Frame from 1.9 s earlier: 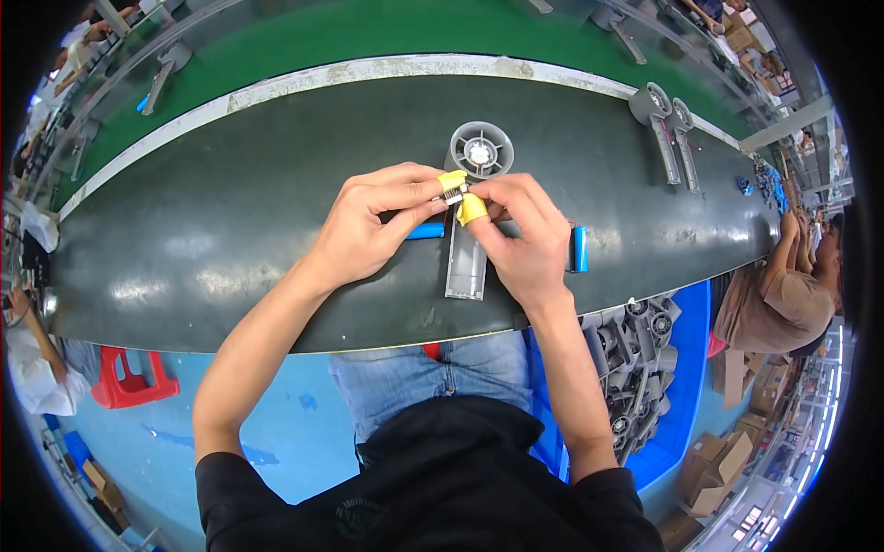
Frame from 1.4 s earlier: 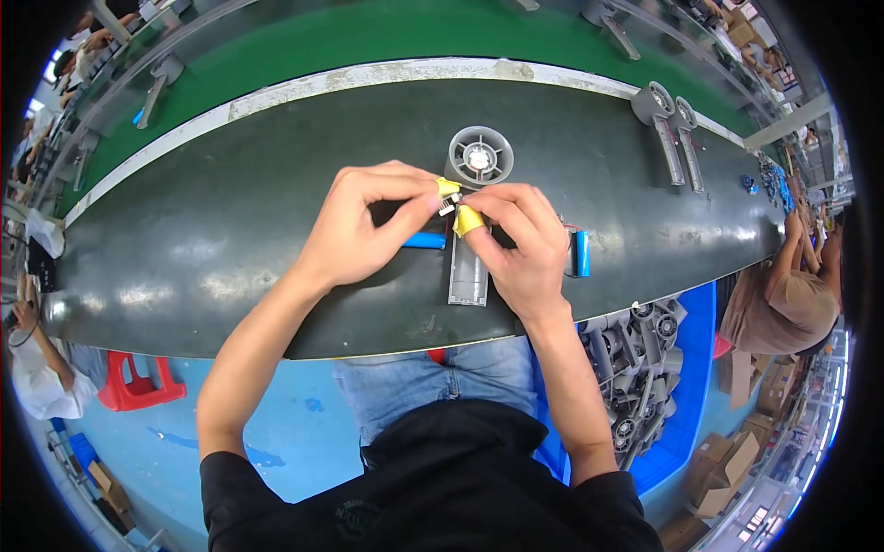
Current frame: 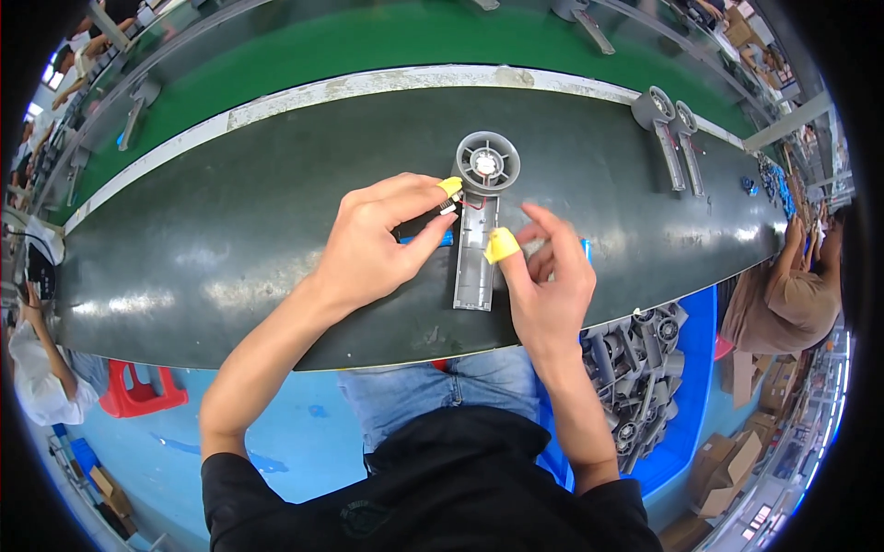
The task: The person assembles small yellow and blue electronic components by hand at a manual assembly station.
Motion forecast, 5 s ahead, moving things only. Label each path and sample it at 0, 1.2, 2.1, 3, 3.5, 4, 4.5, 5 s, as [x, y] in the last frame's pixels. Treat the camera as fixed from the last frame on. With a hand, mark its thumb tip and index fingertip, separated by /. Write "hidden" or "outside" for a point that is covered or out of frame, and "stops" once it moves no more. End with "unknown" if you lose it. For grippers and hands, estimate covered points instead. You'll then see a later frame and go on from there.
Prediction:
gray plastic fan housing: [479, 218] [345, 25] [178, 73] stops
blue battery with circuit board: [442, 228] [278, 52] [239, 57] stops
gray plastic fan housing: [485, 4] [485, 4] [464, 203] [473, 216] stops
blue battery with circuit board: [586, 250] [586, 250] [583, 255] [446, 211] [442, 204] [433, 209] [452, 216] [453, 225]
left hand: [445, 219]/[447, 194] outside [474, 188]/[482, 119] [440, 228]/[437, 215] [428, 213]/[435, 200] [437, 224]/[444, 184] [441, 228]/[445, 201] [441, 231]/[448, 208]
right hand: [499, 243]/[515, 211] [480, 54]/[477, 56] [623, 224]/[584, 222] [487, 225]/[467, 199] [463, 223]/[456, 202] [474, 225]/[476, 205] [473, 221]/[475, 201] [475, 225]/[478, 209]

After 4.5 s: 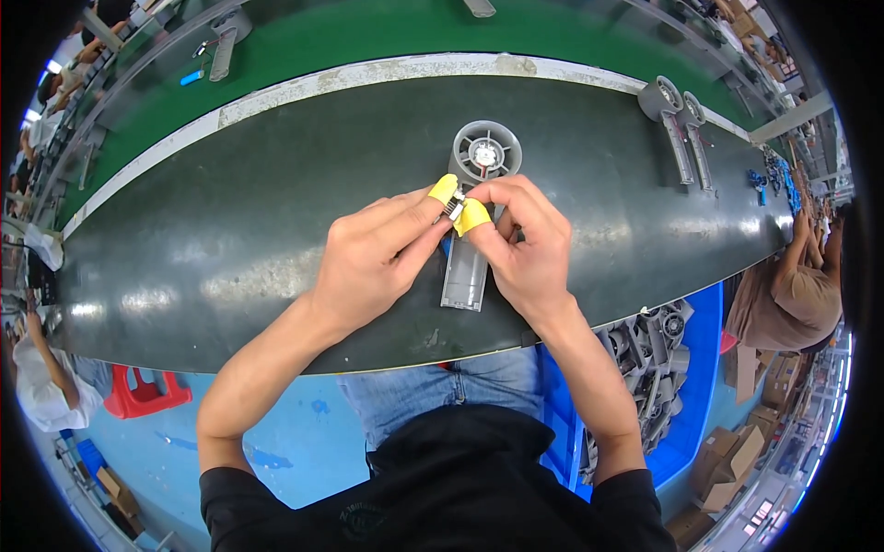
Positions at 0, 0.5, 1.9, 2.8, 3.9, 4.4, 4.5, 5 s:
gray plastic fan housing: [475, 214] [475, 214] [475, 214] [484, 9] [401, 6] stops
blue battery with circuit board: [452, 213] [453, 222] [461, 222] [435, 27] [350, 27] stops
gray plastic fan housing: [479, 7] [479, 7] [479, 7] [479, 7] [361, 179] [428, 159] [460, 161] [473, 203]
blue battery with circuit board: hidden hidden hidden hidden [757, 187] [717, 227] [687, 242] [581, 230]
blue battery with circuit board: hidden hidden hidden hidden hidden [717, 237] [687, 253] [617, 249]
blue battery with circuit board: hidden hidden hidden hidden hidden [727, 214] [702, 221] [620, 184]
left hand: [441, 226]/[444, 198] [440, 229]/[448, 205] [438, 236]/[453, 209] outside [337, 157]/[298, 109] [396, 150]/[367, 94] [426, 147]/[400, 92] [486, 169]/[458, 103]
right hand: [474, 218]/[476, 198] [476, 222]/[479, 206] [477, 222]/[480, 207] [491, 28]/[497, 11] [746, 175]/[759, 180] [707, 233]/[717, 217] [670, 249]/[687, 226] [615, 263]/[616, 216]

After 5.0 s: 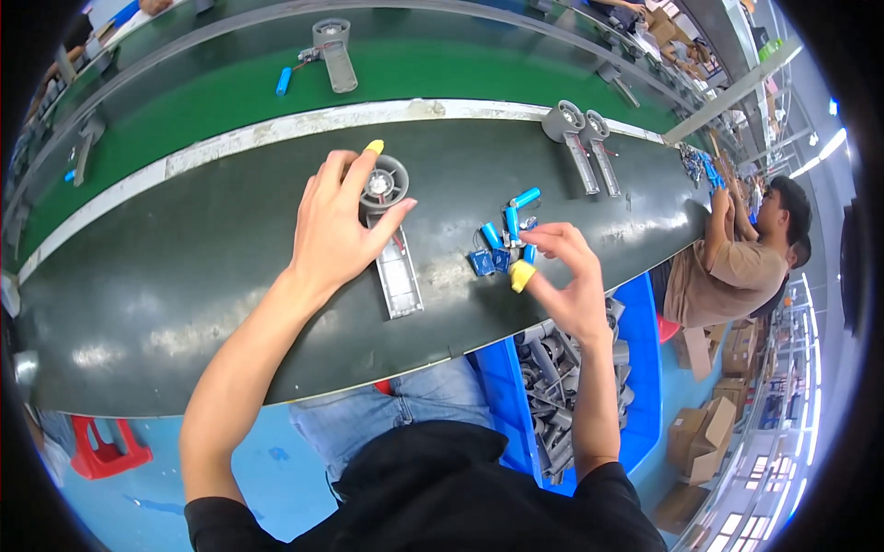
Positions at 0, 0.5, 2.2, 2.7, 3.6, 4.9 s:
blue battery with circuit board: [512, 226] [543, 235] [357, 234] [348, 249] [371, 233] [367, 255]
left hand: [402, 205]/[375, 149] [402, 196]/[381, 142] [359, 242]/[360, 234] [351, 250]/[353, 215] [358, 257]/[359, 232] [352, 261]/[362, 238]
right hand: [529, 272]/[523, 231] [568, 236]/[568, 195] [394, 239]/[378, 219] [393, 242]/[389, 223] [394, 238]/[385, 221] [388, 246]/[388, 231]

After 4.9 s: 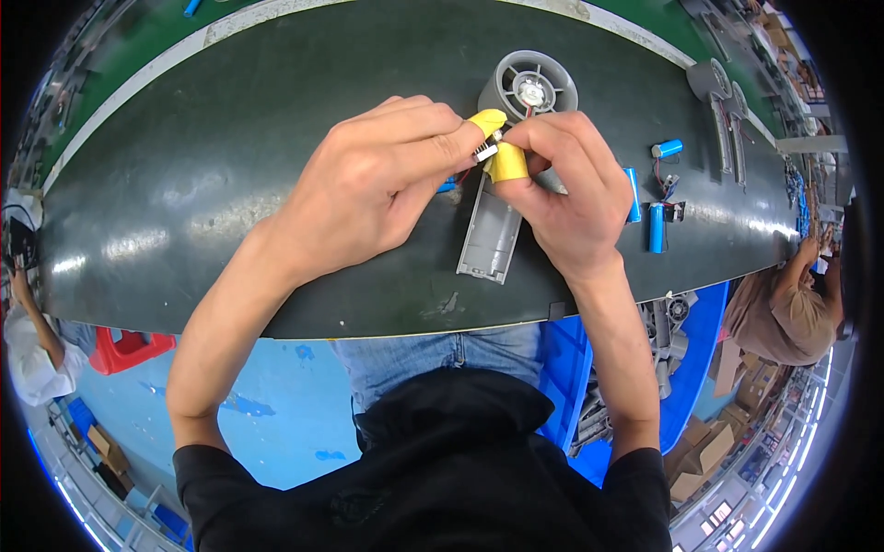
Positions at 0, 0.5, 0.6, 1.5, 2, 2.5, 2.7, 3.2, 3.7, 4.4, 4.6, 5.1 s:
gray plastic fan housing: [508, 168] [518, 156] [525, 118] outside stops
blue battery with circuit board: [472, 160] [453, 147] [442, 115] outside outside stops
gray plastic fan housing: [727, 14] [727, 14] [727, 14] [680, 6] [596, 40] [522, 159] [529, 164] stops
blue battery with circuit board: [631, 196] [631, 196] [631, 196] [631, 196] [631, 196] [622, 198] [646, 197] [590, 179] [465, 125] [446, 157] [451, 161] [456, 163]
left hand: [454, 164]/[479, 135] [466, 116]/[480, 95] [462, 64]/[476, 50] outside [566, 41]/outside [513, 131]/[513, 40] [522, 110]/[530, 37] [570, 201]/[612, 138] [500, 139]/[528, 98] [488, 162]/[494, 137] [473, 167]/[485, 114] [476, 165]/[497, 116]
right hand: [505, 154]/[516, 135] [525, 184]/[557, 137] [529, 141]/[556, 95] [675, 16]/[695, 26] [597, 118]/[617, 74] [612, 238]/[616, 191] [640, 221]/[666, 173] [635, 201]/[635, 103] [550, 211]/[546, 175] [521, 166]/[519, 138] [518, 165]/[512, 135] [515, 174]/[516, 143]

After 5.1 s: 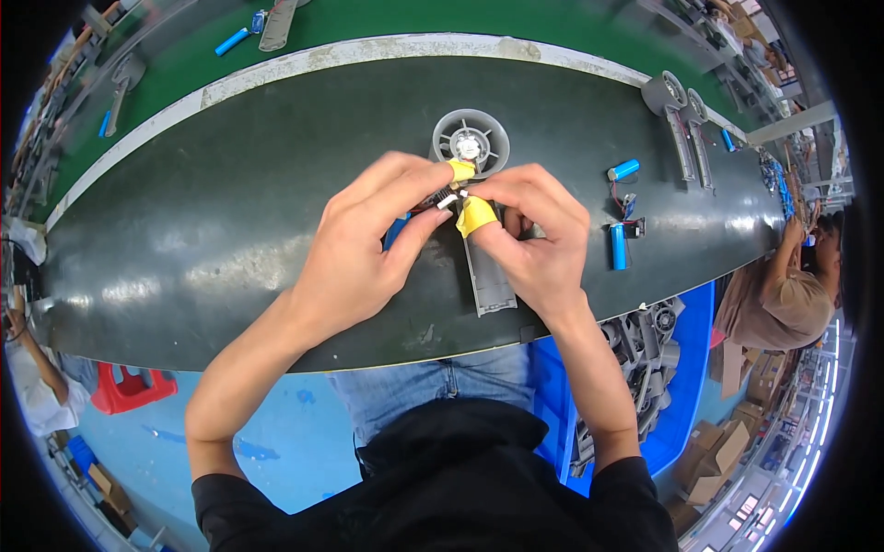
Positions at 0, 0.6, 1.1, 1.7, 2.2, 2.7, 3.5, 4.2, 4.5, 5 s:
blue battery with circuit board: [414, 218] [413, 213] [427, 219] [442, 210] [440, 210] [447, 231] [459, 209] [456, 212] [452, 219] [467, 204]
left hand: [438, 215]/[451, 171] [432, 209]/[435, 171] [431, 216]/[432, 198] [435, 217]/[436, 202] [432, 221]/[437, 204] [438, 218]/[445, 199] [433, 221]/[447, 202] stops

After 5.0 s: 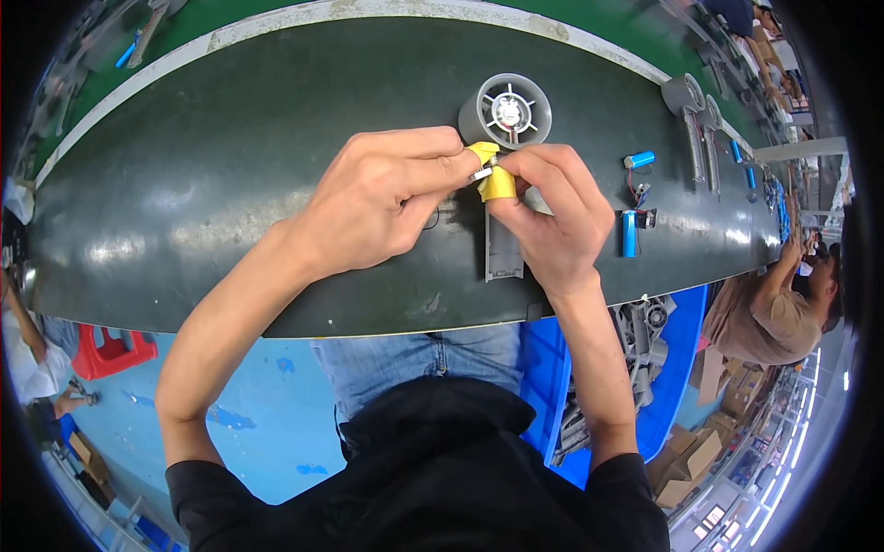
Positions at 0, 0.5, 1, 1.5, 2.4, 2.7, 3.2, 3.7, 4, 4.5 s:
gray plastic fan housing: [504, 178] [504, 178] outside outside stops
blue battery with circuit board: [481, 174] [464, 180] outside outside outside stops
gray plastic fan housing: [691, 124] [691, 124] [691, 124] [691, 124] [585, 101] [506, 171] [511, 164] stops
blue battery with circuit board: [633, 230] [633, 230] [633, 230] [633, 230] [650, 230] [615, 256] [457, 189] [476, 129] [472, 152] [441, 183]
left hand: [451, 182]/[476, 165] [462, 168]/[478, 148] outside outside [587, 75]/[591, 10] [490, 163]/[541, 80] [493, 142]/[510, 121] [474, 153]/[516, 137] [468, 177]/[510, 159] [490, 140]/[488, 126]
right hand: [502, 185]/[507, 164] [515, 187]/[528, 156] [495, 8]/outside [594, 23]/[592, 13] [652, 252]/[663, 219] [629, 254]/[634, 210] [544, 204]/[542, 174] [532, 154]/[546, 106] [533, 161]/[534, 129] [535, 175]/[533, 145]

